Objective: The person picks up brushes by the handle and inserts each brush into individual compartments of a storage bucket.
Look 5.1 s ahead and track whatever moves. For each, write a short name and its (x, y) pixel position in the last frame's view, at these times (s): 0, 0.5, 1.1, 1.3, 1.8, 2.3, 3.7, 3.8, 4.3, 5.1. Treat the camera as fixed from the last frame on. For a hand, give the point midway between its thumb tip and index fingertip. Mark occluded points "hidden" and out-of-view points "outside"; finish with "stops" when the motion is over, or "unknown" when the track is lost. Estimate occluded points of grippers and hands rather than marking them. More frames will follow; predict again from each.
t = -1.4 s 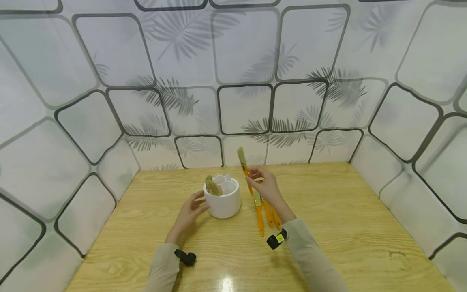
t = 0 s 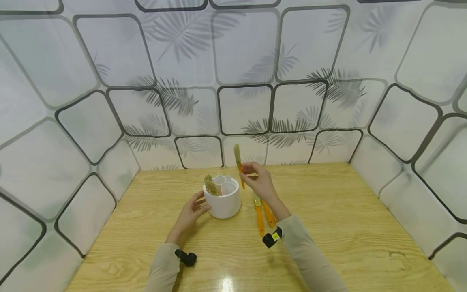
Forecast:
orange-handled paintbrush: (240, 167) (237, 166) (233, 168) (231, 169) (229, 170) (227, 173) (226, 177) (225, 180) (222, 189) (222, 189)
right hand: (240, 170) (237, 170) (233, 171) (232, 172) (230, 174) (229, 176) (228, 180) (228, 180) (233, 180) (239, 181)

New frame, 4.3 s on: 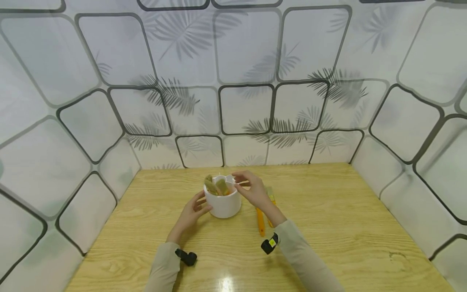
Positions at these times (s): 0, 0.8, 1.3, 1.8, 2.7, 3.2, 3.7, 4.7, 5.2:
right hand: (234, 179) (239, 181) (243, 183) (246, 183) (253, 186) (257, 186) (260, 187) (269, 188) (270, 189)

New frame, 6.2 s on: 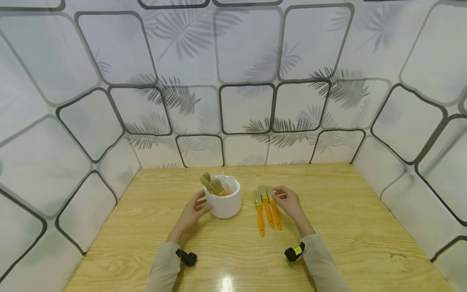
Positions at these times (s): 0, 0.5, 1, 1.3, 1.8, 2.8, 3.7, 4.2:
right hand: (273, 192) (274, 193) (274, 194) (274, 196) (273, 198) (273, 202) stops

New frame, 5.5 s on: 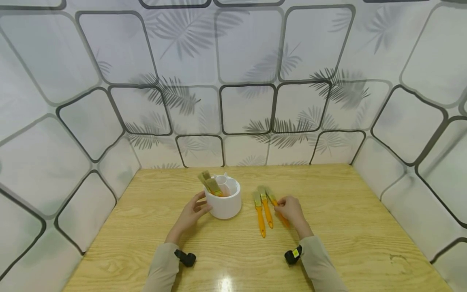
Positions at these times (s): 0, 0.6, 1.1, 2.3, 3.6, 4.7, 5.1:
orange-handled paintbrush: (277, 207) (277, 208) (277, 207) (277, 204) (272, 198) (264, 192) (260, 191)
right hand: (276, 206) (276, 207) (276, 205) (275, 202) (271, 198) (263, 192) (259, 192)

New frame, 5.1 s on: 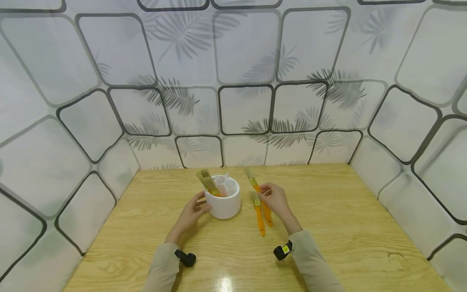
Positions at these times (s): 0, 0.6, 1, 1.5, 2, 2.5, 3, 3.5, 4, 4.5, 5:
orange-handled paintbrush: (259, 191) (255, 188) (253, 187) (248, 185) (245, 183) (243, 182) (241, 180) (238, 178) (235, 174) (232, 173) (231, 175)
right hand: (258, 191) (254, 189) (252, 189) (247, 186) (245, 184) (243, 183) (241, 182) (239, 180) (236, 177) (234, 176) (232, 177)

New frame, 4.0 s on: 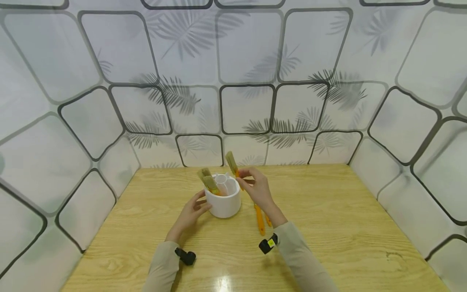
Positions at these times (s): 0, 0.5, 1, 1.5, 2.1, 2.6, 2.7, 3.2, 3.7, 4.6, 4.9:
orange-handled paintbrush: (236, 173) (234, 172) (232, 174) (229, 176) (228, 178) (228, 179) (228, 180) (228, 187) stops
right hand: (238, 176) (235, 175) (233, 176) (230, 178) (228, 180) (229, 181) (229, 181) (234, 179) (241, 179) (250, 184) (252, 186)

